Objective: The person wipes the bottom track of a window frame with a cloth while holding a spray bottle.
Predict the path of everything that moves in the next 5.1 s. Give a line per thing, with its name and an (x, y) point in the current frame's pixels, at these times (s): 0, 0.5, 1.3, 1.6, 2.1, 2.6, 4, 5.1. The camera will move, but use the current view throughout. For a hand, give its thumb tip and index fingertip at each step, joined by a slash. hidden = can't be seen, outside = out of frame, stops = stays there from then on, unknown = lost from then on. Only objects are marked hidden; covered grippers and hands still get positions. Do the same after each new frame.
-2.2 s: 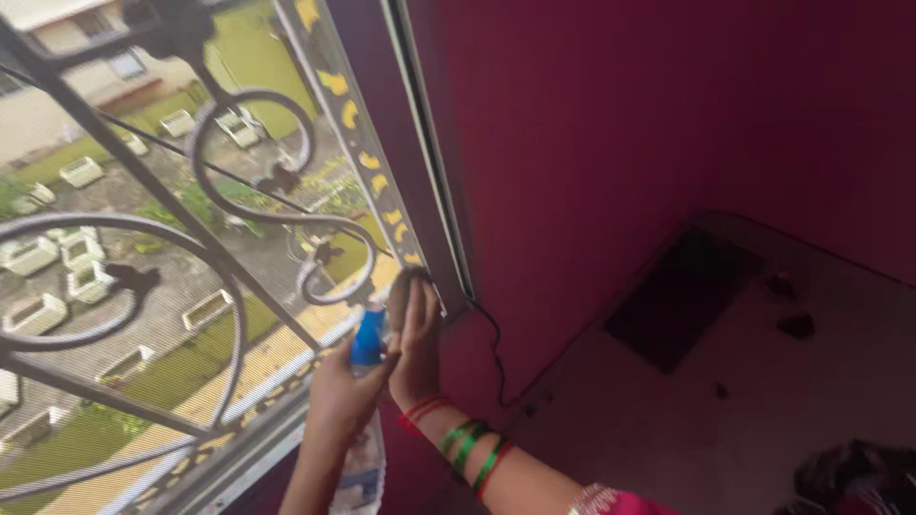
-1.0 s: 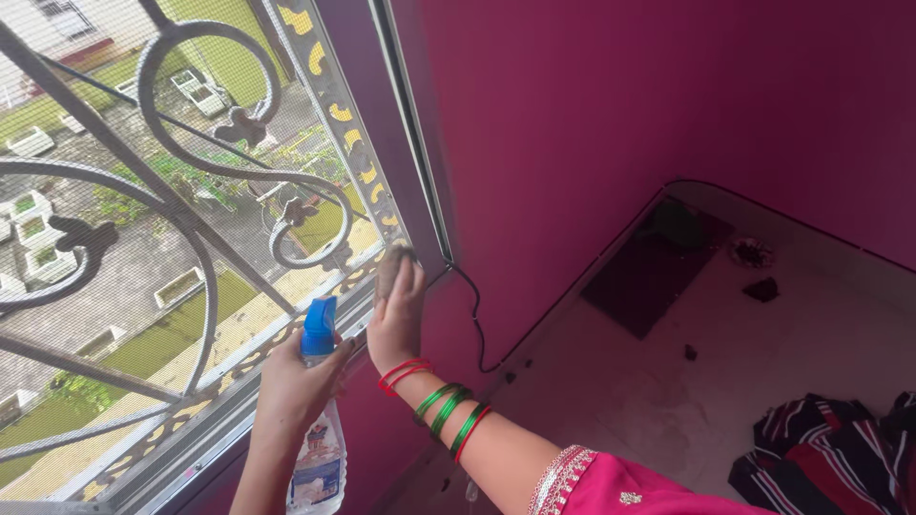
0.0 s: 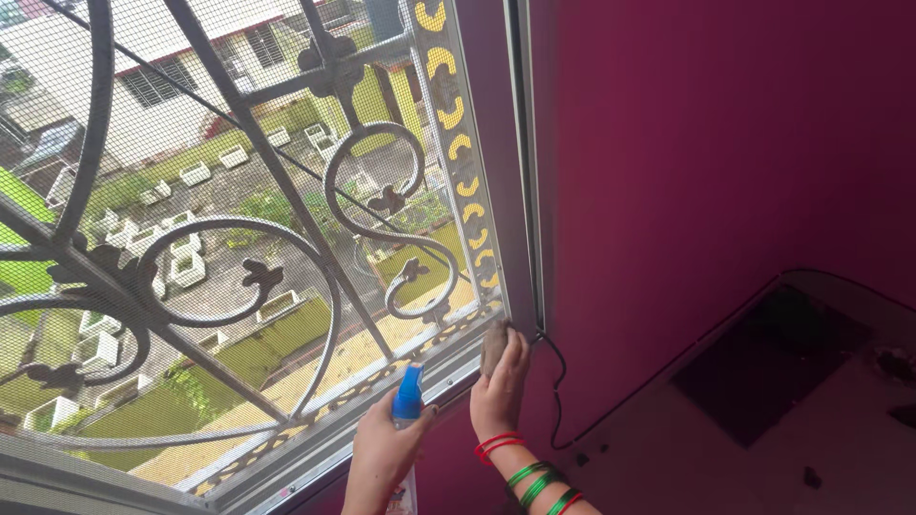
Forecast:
clear spray bottle with blue nozzle: (408, 403) (372, 425) (312, 495) (365, 459) (416, 418) (442, 374) (440, 356) (462, 330)
small grey-brown cloth: (495, 342) (495, 344) (513, 340) (489, 349) (506, 332) (505, 347) (486, 289) (488, 319)
left hand: (432, 410)/(417, 413) (396, 433)/(381, 426) (338, 500)/(327, 480) (391, 470)/(376, 452) (440, 429)/(422, 395) (458, 388)/(432, 357) (465, 368)/(451, 350) (486, 342)/(470, 336)
right hand: (483, 370)/(500, 332) (479, 353)/(511, 323) (501, 345)/(534, 329) (476, 359)/(508, 341) (490, 334)/(523, 322) (496, 354)/(525, 342) (474, 312)/(504, 280) (487, 348)/(502, 312)

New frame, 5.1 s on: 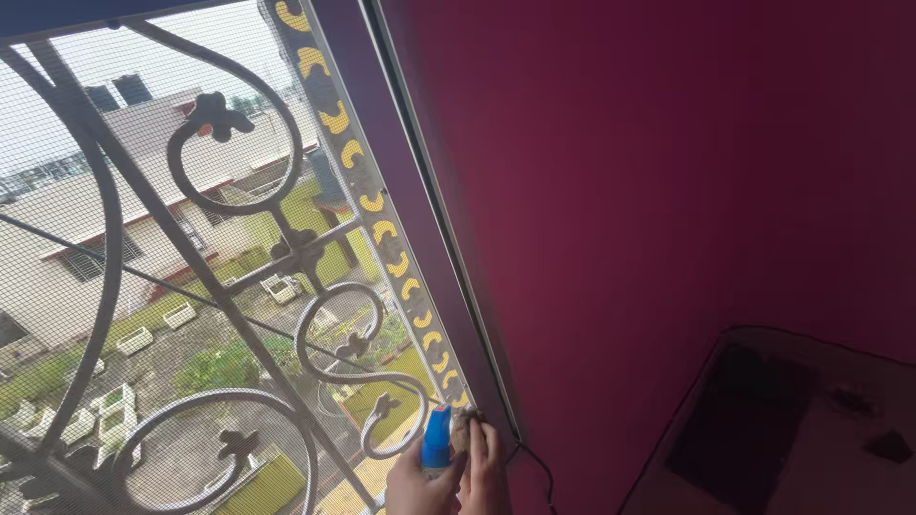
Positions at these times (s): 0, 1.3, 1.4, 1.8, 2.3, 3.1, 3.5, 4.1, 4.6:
clear spray bottle with blue nozzle: (437, 449) (415, 445) (415, 447) (405, 467) (405, 477) (416, 489) (414, 496) (404, 507) outside
small grey-brown cloth: (462, 428) (441, 401) (439, 389) (449, 415) (458, 430) (463, 430) (463, 436) (454, 443) (462, 442)
left hand: (463, 456)/(446, 453) (446, 444)/(434, 450) (446, 441)/(426, 431) (438, 464)/(423, 467) (435, 477)/(420, 477) (445, 495)/(427, 485) (446, 508)/(426, 505) (438, 513)/outside outside
right hand: (468, 460)/(474, 416) (443, 439)/(453, 388) (435, 439)/(450, 388) (427, 455)/(459, 407) (454, 461)/(465, 411) (457, 473)/(474, 418) (454, 472)/(475, 424) (447, 472)/(468, 420) (456, 466)/(477, 424)

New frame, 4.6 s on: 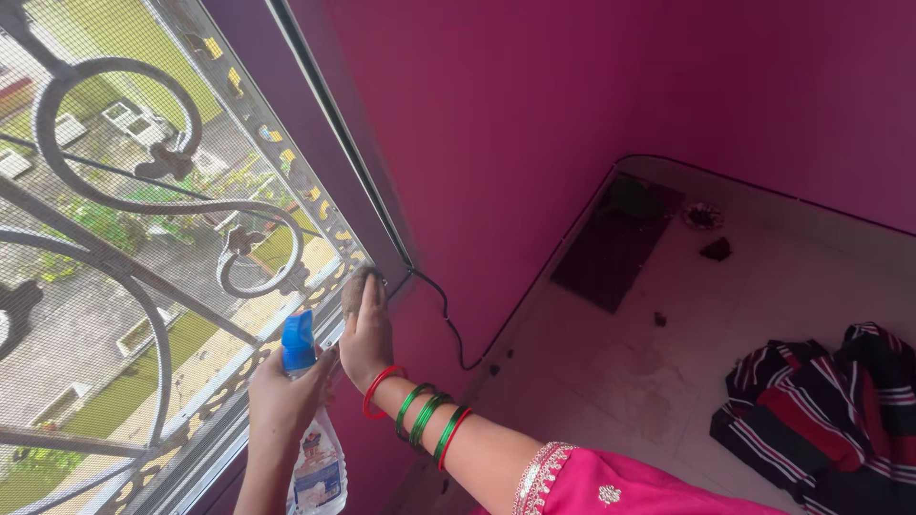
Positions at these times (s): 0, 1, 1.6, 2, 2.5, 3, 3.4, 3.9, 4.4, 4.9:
clear spray bottle with blue nozzle: (298, 353) (310, 376) (310, 376) (306, 377) (306, 372) (302, 375) (294, 389) (287, 394) (285, 404) (298, 375)
small grey-brown cloth: (358, 288) (369, 304) (385, 301) (385, 312) (365, 325) (368, 329) (339, 331) (336, 331) (346, 326) (341, 298)
left hand: (332, 354)/(319, 362) (339, 370)/(328, 380) (337, 376)/(324, 387) (329, 377)/(314, 389) (325, 375)/(314, 380) (327, 377)/(309, 376) (315, 395)/(302, 390) (311, 399)/(299, 397) (313, 406)/(302, 403) (324, 380)/(312, 377)
right hand: (354, 308)/(372, 271) (370, 332)/(376, 295) (384, 320)/(395, 290) (386, 327)/(391, 300) (361, 341)/(369, 316) (362, 329)/(372, 322) (331, 365)/(352, 320) (324, 360)/(348, 314) (342, 357)/(358, 311) (337, 332)/(355, 282)

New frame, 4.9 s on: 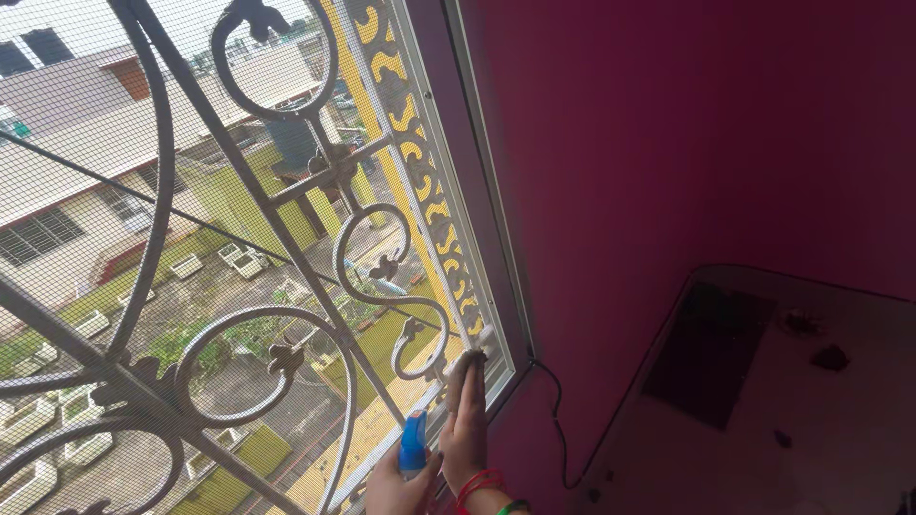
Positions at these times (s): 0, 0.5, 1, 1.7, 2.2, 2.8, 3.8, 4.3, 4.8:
clear spray bottle with blue nozzle: (412, 452) (418, 446) (425, 443) (422, 448) (422, 452) (399, 473) (405, 469) (407, 489) (398, 494)
small grey-brown cloth: (462, 375) (475, 377) (478, 389) (476, 367) (478, 367) (458, 396) (440, 432) (446, 428) (442, 424)
left hand: (439, 459)/(423, 456) (445, 451)/(428, 449) (449, 450)/(435, 455) (449, 452)/(435, 456) (447, 457)/(432, 464) (419, 479)/(397, 467) (425, 476)/(410, 474) (429, 494)/(408, 482) (424, 500)/(403, 499)
right hand: (457, 408)/(476, 359) (468, 409)/(488, 364) (470, 411)/(489, 375) (469, 397)/(488, 358) (472, 399)/(490, 356) (452, 428)/(469, 380) (425, 464)/(453, 418) (425, 458)/(461, 414) (433, 466)/(455, 415)

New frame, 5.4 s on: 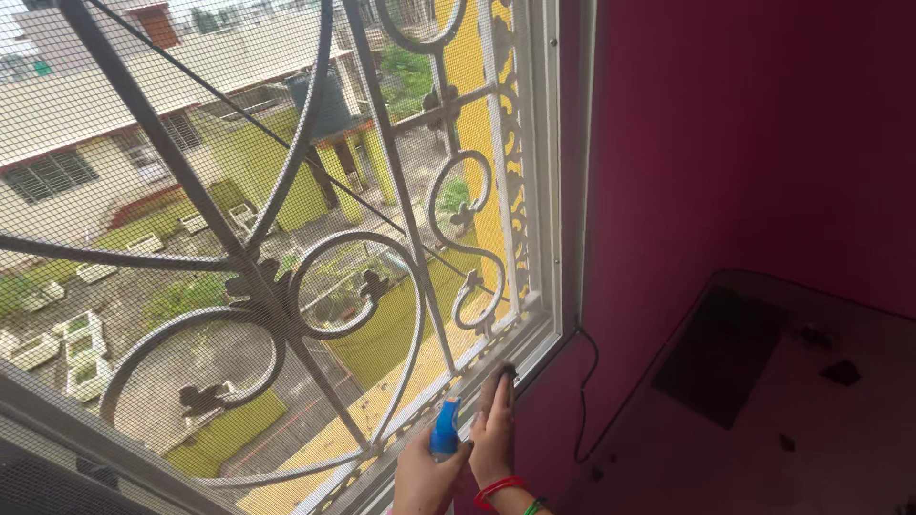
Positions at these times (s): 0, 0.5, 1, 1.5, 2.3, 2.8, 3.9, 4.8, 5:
clear spray bottle with blue nozzle: (445, 438) (463, 423) (463, 422) (459, 424) (444, 439) (440, 443) (428, 448) stops
left hand: (470, 445)/(451, 439) (489, 428)/(451, 404) (482, 428)/(470, 436) (483, 431)/(460, 433) (469, 443)/(452, 447) (471, 450)/(452, 449) (455, 454)/(437, 455) (454, 443)/(435, 444) (453, 451)/(439, 453)

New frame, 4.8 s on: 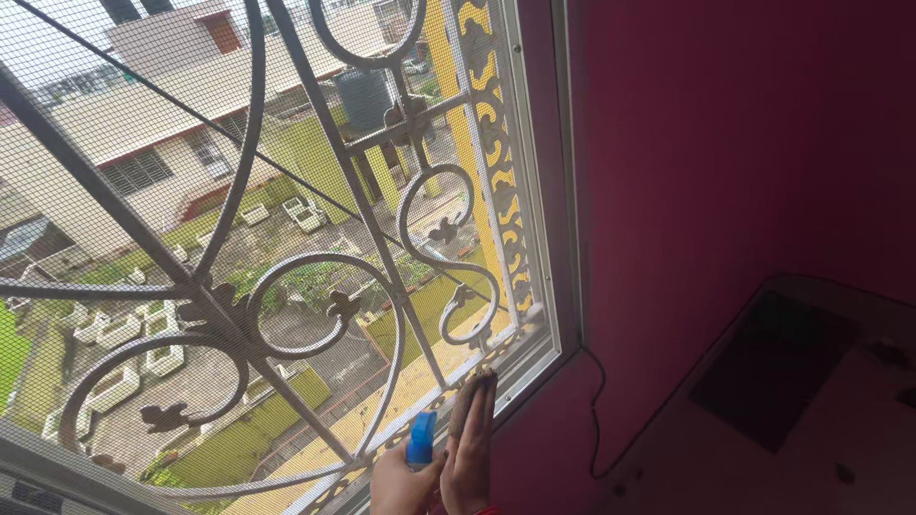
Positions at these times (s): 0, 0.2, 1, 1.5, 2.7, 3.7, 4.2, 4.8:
clear spray bottle with blue nozzle: (419, 448) (418, 454) (409, 465) (406, 467) (412, 450) (397, 452) (394, 461) (393, 462)
small grey-brown cloth: (469, 395) (463, 397) (471, 409) (466, 414) (459, 404) (451, 387) (464, 398) (464, 403)
left hand: (442, 453)/(426, 452) (441, 461)/(428, 462) (434, 469)/(420, 467) (433, 471)/(419, 472) (439, 456)/(426, 466) (425, 458)/(415, 462) (422, 469)/(406, 476) (418, 470)/(402, 488)
right hand: (455, 433)/(485, 381) (447, 425)/(480, 382) (450, 435)/(487, 396) (443, 446)/(478, 402) (440, 434)/(470, 392) (426, 431)/(468, 376) (445, 436)/(476, 383) (450, 439)/(482, 393)

